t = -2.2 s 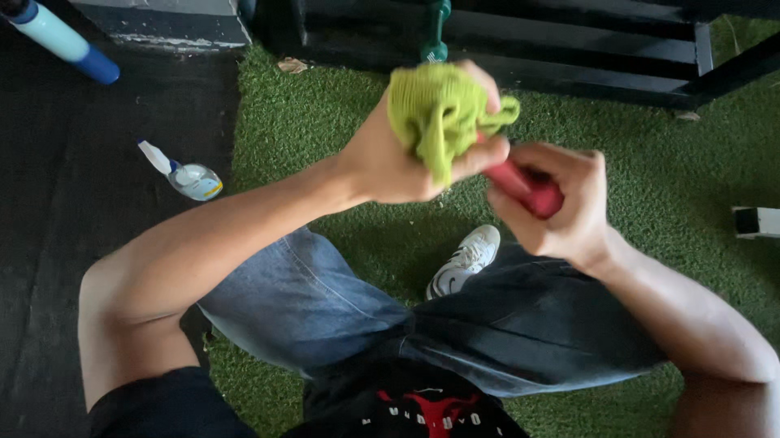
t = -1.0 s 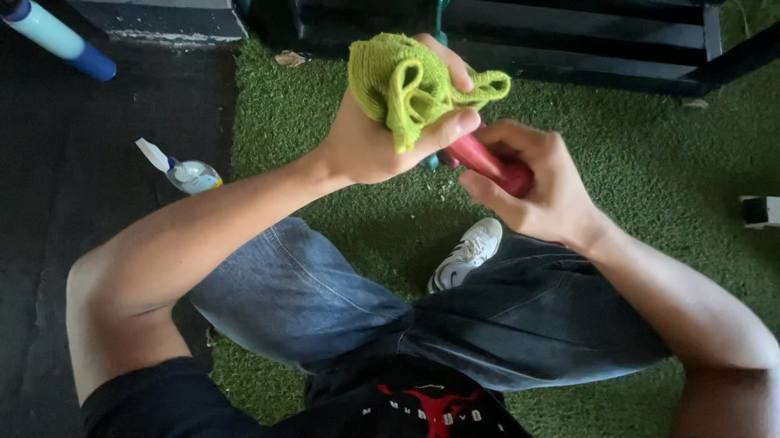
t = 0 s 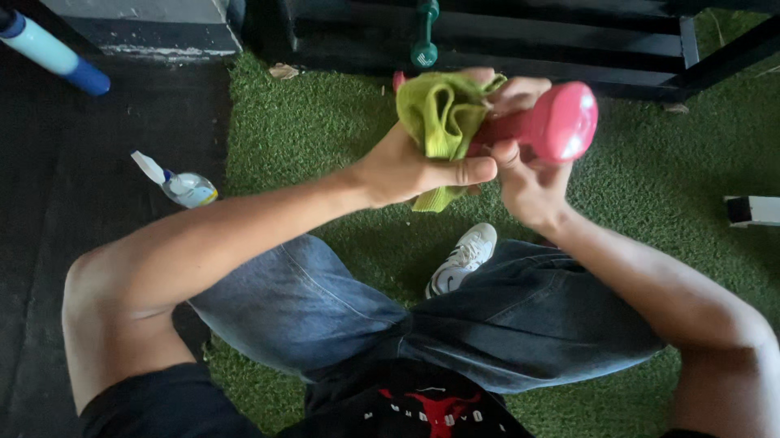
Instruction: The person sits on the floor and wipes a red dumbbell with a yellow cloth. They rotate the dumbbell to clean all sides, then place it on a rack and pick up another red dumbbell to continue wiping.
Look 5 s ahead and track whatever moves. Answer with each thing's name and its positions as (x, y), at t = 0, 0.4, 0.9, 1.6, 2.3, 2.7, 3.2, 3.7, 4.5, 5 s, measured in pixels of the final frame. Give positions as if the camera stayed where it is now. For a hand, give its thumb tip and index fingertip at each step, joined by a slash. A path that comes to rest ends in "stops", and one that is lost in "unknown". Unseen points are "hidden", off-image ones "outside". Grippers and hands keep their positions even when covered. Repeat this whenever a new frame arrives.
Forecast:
red dumbbell: (509, 129) (459, 123) (424, 155) (437, 108) (448, 146) (459, 193) (458, 155) (439, 107) (442, 130) (435, 129)
yellow-green cloth: (441, 122) (386, 77) (353, 123) (370, 64) (393, 104) (396, 204) (392, 145) (361, 63) (370, 112) (353, 104)
left hand: (488, 177)/(495, 82) (440, 86)/(437, 77) (423, 121)/(402, 103) (423, 69)/(415, 65) (452, 122)/(442, 103) (453, 211)/(439, 188) (458, 170)/(447, 137) (412, 66)/(411, 67) (435, 119)/(420, 87) (402, 137)/(409, 85)
right hand: (503, 151)/(505, 107) (458, 168)/(466, 117) (518, 129)/(455, 194) (474, 149)/(477, 124) (450, 182)/(459, 206) (451, 218)/(453, 216) (469, 181)/(467, 207) (466, 177)/(479, 121) (508, 124)/(480, 191) (463, 206)/(483, 134)

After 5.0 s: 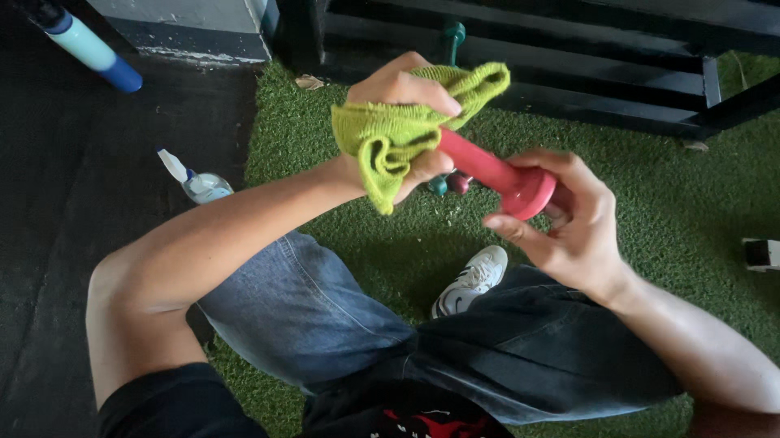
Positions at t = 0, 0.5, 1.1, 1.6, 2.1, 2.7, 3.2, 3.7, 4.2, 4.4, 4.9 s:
red dumbbell: (473, 159) (476, 165) (486, 140) (464, 77) (395, 60) (428, 86) (439, 106) (411, 109) (399, 88) (412, 109) (423, 115)
yellow-green cloth: (400, 131) (407, 143) (428, 68) (451, 68) (386, 47) (421, 80) (428, 95) (404, 100) (392, 80) (407, 101) (415, 108)
left hand: (446, 168)/(455, 117) (465, 178)/(466, 136) (434, 54)/(473, 47) (486, 81)/(491, 75) (427, 21)/(417, 23) (455, 66)/(447, 64) (491, 83)/(445, 70) (428, 54)/(434, 84) (441, 61)/(413, 49) (458, 90)/(428, 77) (461, 116)/(441, 79)
right hand: (492, 236)/(516, 166) (540, 164)/(497, 231) (508, 189)/(493, 219) (463, 134)/(458, 136) (418, 128)/(425, 95) (435, 141)/(438, 111) (505, 124)/(462, 195) (436, 180)/(453, 138) (468, 118)/(440, 145) (475, 121)/(438, 156) (476, 150)/(447, 175)

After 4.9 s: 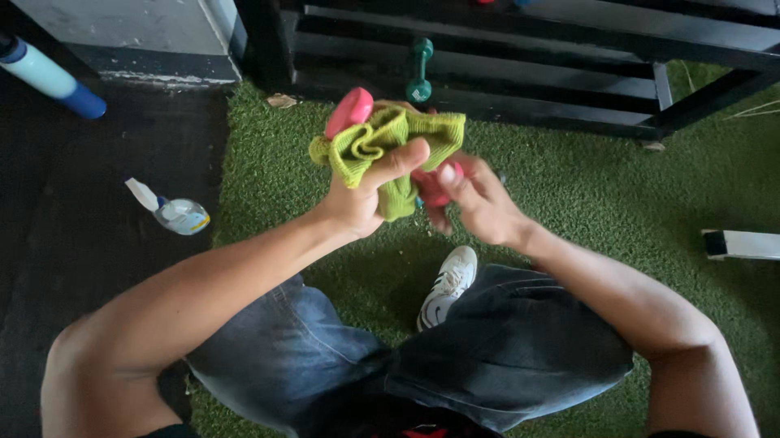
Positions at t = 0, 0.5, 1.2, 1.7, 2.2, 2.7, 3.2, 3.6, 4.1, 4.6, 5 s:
red dumbbell: (394, 148) (390, 142) (378, 134) (380, 140) (380, 144) (378, 151) (378, 142) (363, 135) (375, 142) (391, 165) (390, 195)
yellow-green cloth: (385, 146) (381, 140) (361, 131) (361, 137) (363, 142) (363, 147) (358, 138) (346, 131) (355, 135) (380, 149) (397, 176)
left hand: (429, 154)/(409, 117) (414, 141)/(405, 109) (398, 116)/(365, 95) (408, 125)/(375, 108) (408, 132)/(378, 112) (407, 142)/(374, 115) (388, 131)/(368, 110) (376, 128)/(351, 96) (389, 137)/(363, 103) (414, 157)/(403, 127) (441, 185)/(441, 176)
right hand: (447, 177)/(421, 200) (415, 213)/(412, 162) (413, 211)/(409, 178) (412, 203)/(401, 193) (429, 190)/(397, 209) (443, 178)/(406, 220) (436, 162)/(405, 216) (412, 197)/(400, 178) (434, 167)/(401, 205) (424, 183)/(420, 150) (431, 212)/(411, 153)

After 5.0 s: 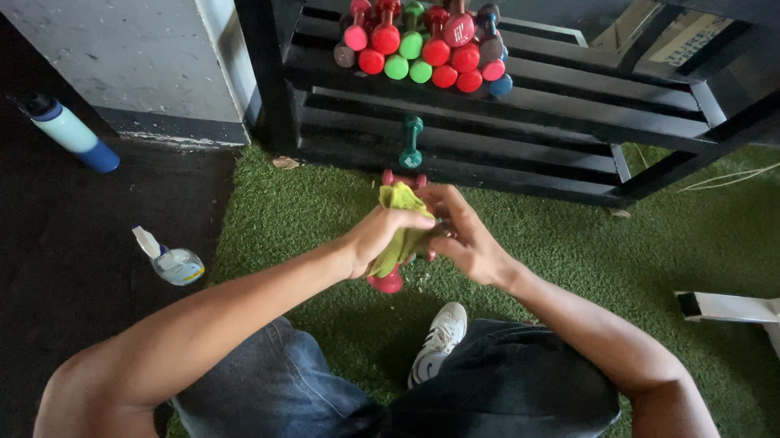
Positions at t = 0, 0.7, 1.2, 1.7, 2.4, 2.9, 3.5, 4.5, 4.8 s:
red dumbbell: (394, 241) (401, 282) (404, 285) (423, 258) (468, 180) (424, 218) (437, 245) (431, 243) (435, 262)
yellow-green cloth: (400, 225) (413, 270) (408, 274) (386, 225) (369, 186) (376, 189) (379, 253) (376, 258) (370, 262)
left hand: (437, 233)/(437, 227) (426, 215)/(440, 290) (435, 246)/(451, 266) (415, 237)/(429, 230) (395, 172)/(406, 177) (416, 218)/(400, 204) (437, 278)/(423, 244) (432, 272)/(422, 248) (427, 290)/(418, 258)
right hand: (429, 256)/(412, 207) (411, 301)/(412, 246) (412, 290)/(432, 259) (442, 227)/(436, 228) (510, 172)/(496, 180) (435, 231)/(438, 221) (454, 255)/(459, 244) (458, 242)/(443, 239) (454, 267)/(446, 254)

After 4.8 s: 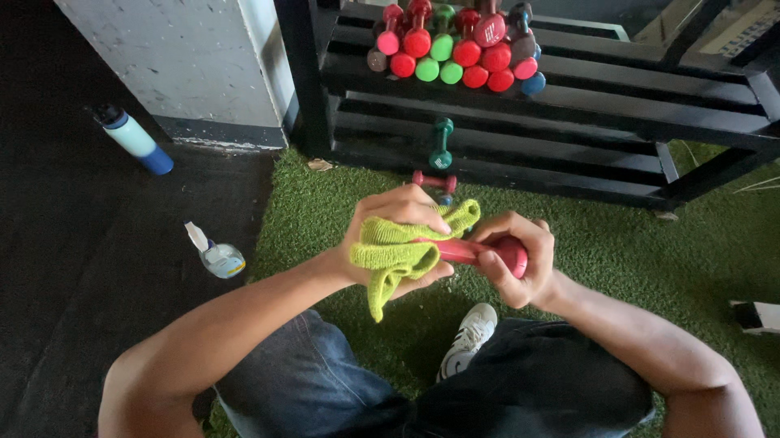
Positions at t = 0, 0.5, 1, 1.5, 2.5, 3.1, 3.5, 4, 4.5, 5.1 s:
red dumbbell: (461, 252) (449, 242) (462, 239) (451, 232) (458, 251) (456, 253) (450, 245) stops
yellow-green cloth: (397, 248) (402, 209) (411, 256) (394, 197) (405, 264) (396, 262) (395, 209) (406, 245) (395, 229) (397, 212)
left hand: (452, 276)/(443, 244) (455, 219)/(440, 215) (442, 285)/(451, 241) (446, 215)/(436, 205) (444, 296)/(446, 253) (438, 291)/(440, 252) (448, 223)/(428, 233) (447, 285)/(449, 242) (447, 263)/(436, 248) (442, 246)/(436, 244)
right hand: (479, 259)/(472, 247) (469, 269)/(463, 256) (489, 228)/(476, 232) (458, 263)/(463, 239) (476, 252)/(446, 250) (463, 265)/(462, 253) (454, 272)/(462, 249) (469, 236)/(465, 251) (463, 246)/(461, 251) (457, 264)/(466, 249)

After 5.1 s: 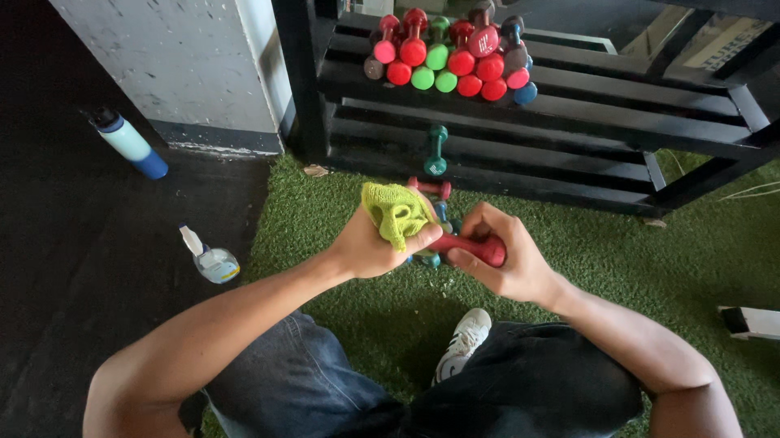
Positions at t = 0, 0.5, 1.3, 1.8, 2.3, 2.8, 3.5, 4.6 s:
red dumbbell: (448, 243) (448, 242) (450, 235) (451, 253) (440, 233) (447, 224) (472, 226) (479, 208)
yellow-green cloth: (395, 212) (395, 211) (398, 214) (401, 269) (383, 201) (386, 207) (420, 210) (449, 169)
left hand: (439, 245)/(433, 244) (438, 240)/(433, 239) (445, 256)/(442, 234) (444, 287)/(443, 249) (430, 207)/(414, 212) (438, 221)/(428, 206) (468, 221)/(461, 209) (483, 189)/(483, 179)
right hand: (453, 264)/(462, 250) (451, 263)/(460, 248) (454, 261)/(463, 245) (464, 251)/(451, 263) (450, 263)/(449, 233) (448, 250)/(443, 237) (473, 258)/(473, 235) (478, 238)/(477, 235)

